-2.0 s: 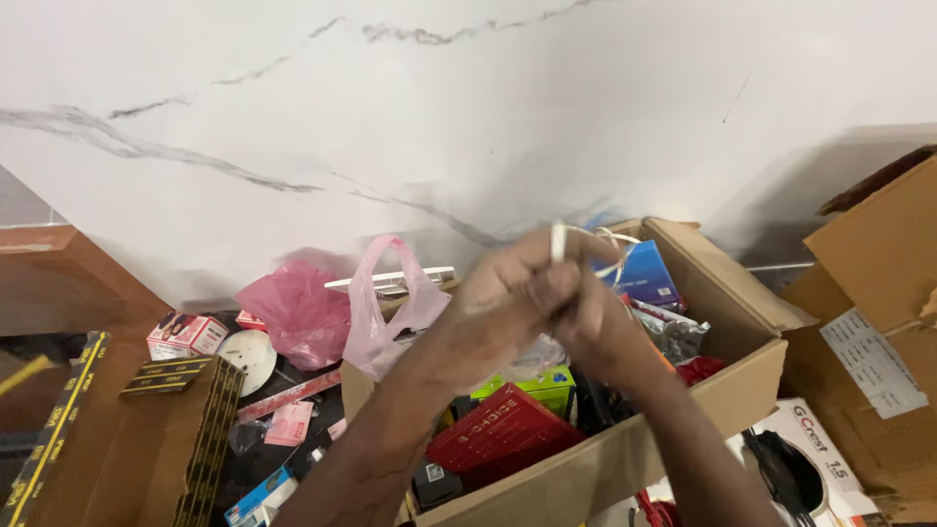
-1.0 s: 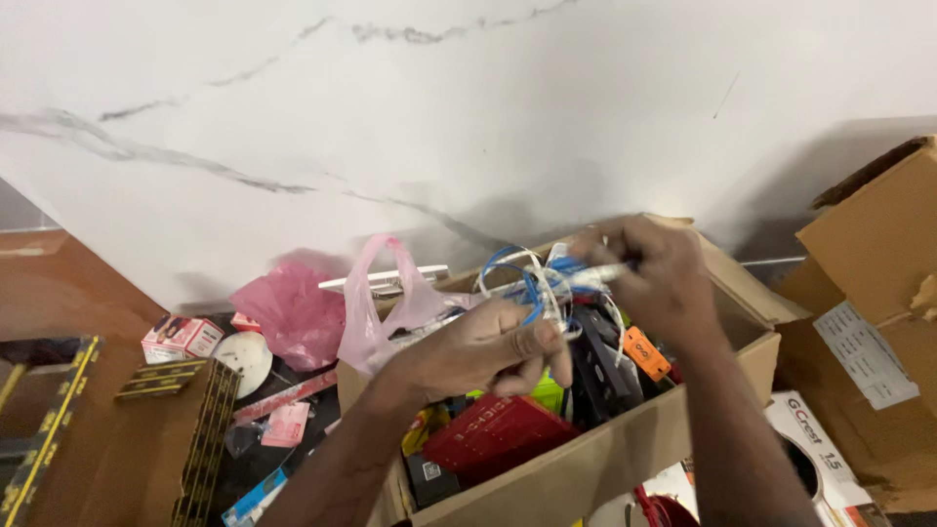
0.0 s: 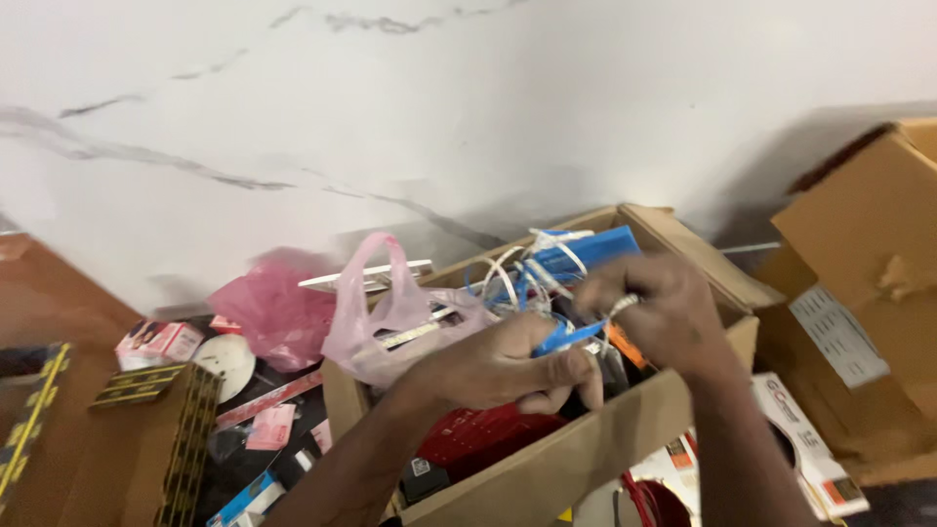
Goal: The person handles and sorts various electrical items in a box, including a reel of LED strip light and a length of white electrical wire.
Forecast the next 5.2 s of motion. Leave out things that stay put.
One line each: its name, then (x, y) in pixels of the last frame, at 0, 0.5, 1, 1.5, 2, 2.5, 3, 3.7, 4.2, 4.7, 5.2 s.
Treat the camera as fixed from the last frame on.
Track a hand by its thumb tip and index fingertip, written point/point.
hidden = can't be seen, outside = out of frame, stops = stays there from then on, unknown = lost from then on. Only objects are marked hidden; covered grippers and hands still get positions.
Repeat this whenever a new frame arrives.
white LED strip with blue backing: (553, 325) (558, 327) (546, 321) (506, 277) (534, 297) (575, 331) (578, 348) (570, 350) (522, 305) (556, 366) (549, 374)
left hand: (570, 361)/(585, 394) (588, 359)/(588, 387) (583, 360)/(586, 320) (515, 263)/(524, 205) (449, 273)/(526, 277) (558, 358)/(569, 395) (589, 373)/(597, 396) (580, 357)/(593, 404) (532, 282)/(560, 283) (553, 329)/(585, 372) (541, 333)/(564, 405)
right hand: (579, 295)/(574, 288) (593, 336)/(599, 324) (562, 370)/(565, 367) (495, 419)/(520, 406) (584, 314)/(580, 286) (650, 293)/(632, 284) (614, 327)/(614, 329) (609, 327)/(609, 317) (540, 366)/(544, 362) (532, 388)/(545, 350) (523, 395)/(545, 347)

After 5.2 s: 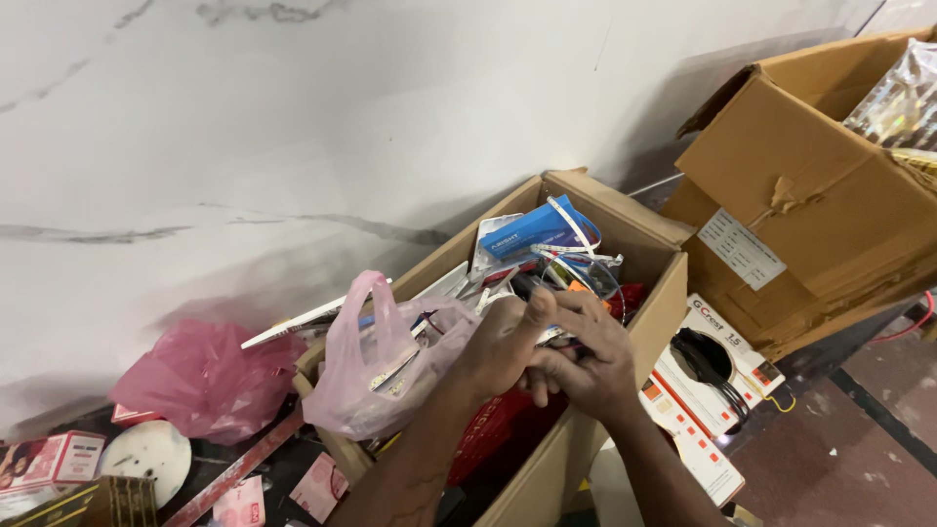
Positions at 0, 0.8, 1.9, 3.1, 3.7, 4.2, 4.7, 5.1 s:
white LED strip with blue backing: (548, 334) (550, 360) (374, 293) hidden (432, 304) (402, 284) (442, 296) (489, 297)
pale pink plastic bag: (378, 363) (378, 363) (389, 310) (423, 324) (441, 370) (413, 361) (441, 347) (444, 339)
white LED strip with blue backing and red lead: (577, 256) (577, 256) (577, 256) (577, 256) (577, 256) (577, 256) (577, 256) (590, 274)
left hand: (539, 296)/(563, 359) (475, 276)/(515, 316) (326, 293)/(400, 269) (470, 375)/(489, 348) (403, 340)/(390, 294) (380, 348)/(377, 334) (417, 363)/(416, 352) (420, 325)/(386, 317)
right hand: (528, 362)/(536, 309) (568, 350)/(560, 314) (381, 373)/(373, 363) (383, 394)/(355, 376) (406, 342)/(374, 339) (409, 355)/(408, 352) (414, 355)/(392, 344) (585, 289)/(599, 277)

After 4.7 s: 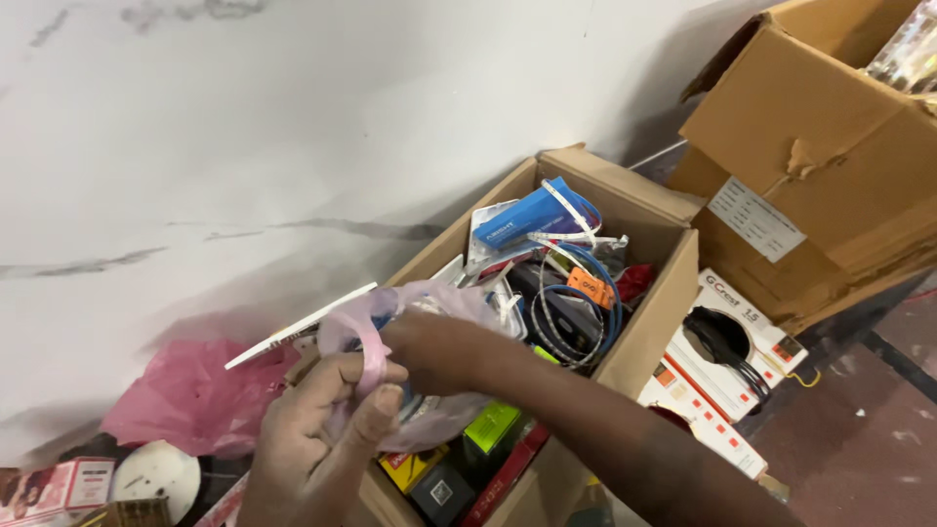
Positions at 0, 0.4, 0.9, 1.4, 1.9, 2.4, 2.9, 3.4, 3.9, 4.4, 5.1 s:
white LED strip with blue backing: (398, 334) (419, 363) stops
pale pink plastic bag: (425, 366) (427, 366) (398, 461) stops
white LED strip with blue backing and red lead: (577, 281) (584, 274) (630, 221) (817, 292) (676, 249) (591, 286) (604, 285) (623, 337) (571, 363) (625, 361) (639, 323)
left hand: (389, 397)/(392, 380) (383, 362)/(343, 356) (556, 293)/(553, 277) (321, 231)/(358, 230) (448, 278)/(439, 287) (583, 261)/(548, 265) (571, 265)/(566, 244) (525, 299)/(540, 286) (586, 316)/(559, 275) (480, 262)/(474, 243) (602, 305)/(573, 225)
right hand: (403, 371)/(379, 360) (584, 285)/(599, 269) (712, 199)/(700, 225) (854, 148)/(891, 98) (759, 200)/(721, 184) (633, 274)/(603, 224) (614, 266)/(600, 196) (619, 281)/(595, 246) (730, 226)/(726, 148) (690, 385)/(674, 377) (662, 279)/(652, 276)

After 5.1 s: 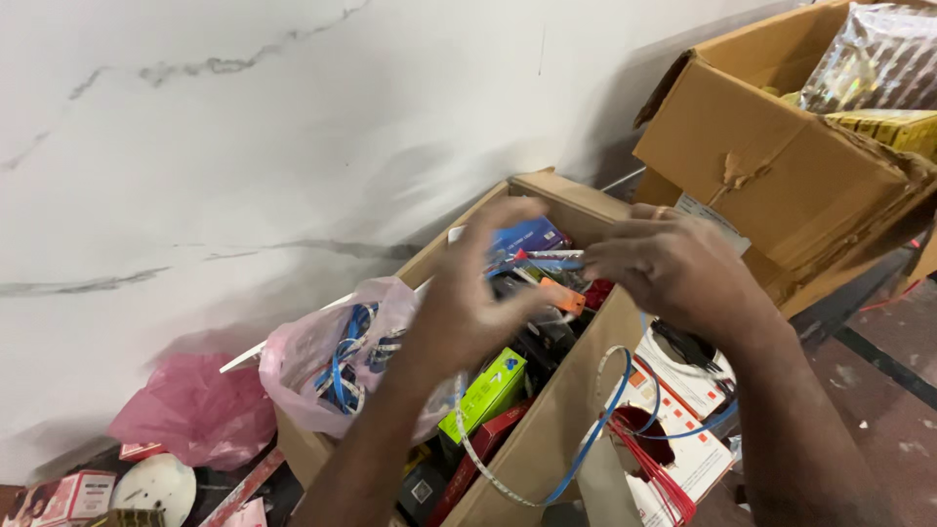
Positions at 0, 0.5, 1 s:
white LED strip with blue backing and red lead: (564, 293) (539, 199) (524, 318)
left hand: (544, 289)/(516, 224) (422, 249)/(482, 269) (546, 298)/(543, 313)
right hand: (599, 270)/(591, 269) (669, 170)/(666, 173) (545, 296)/(515, 239)

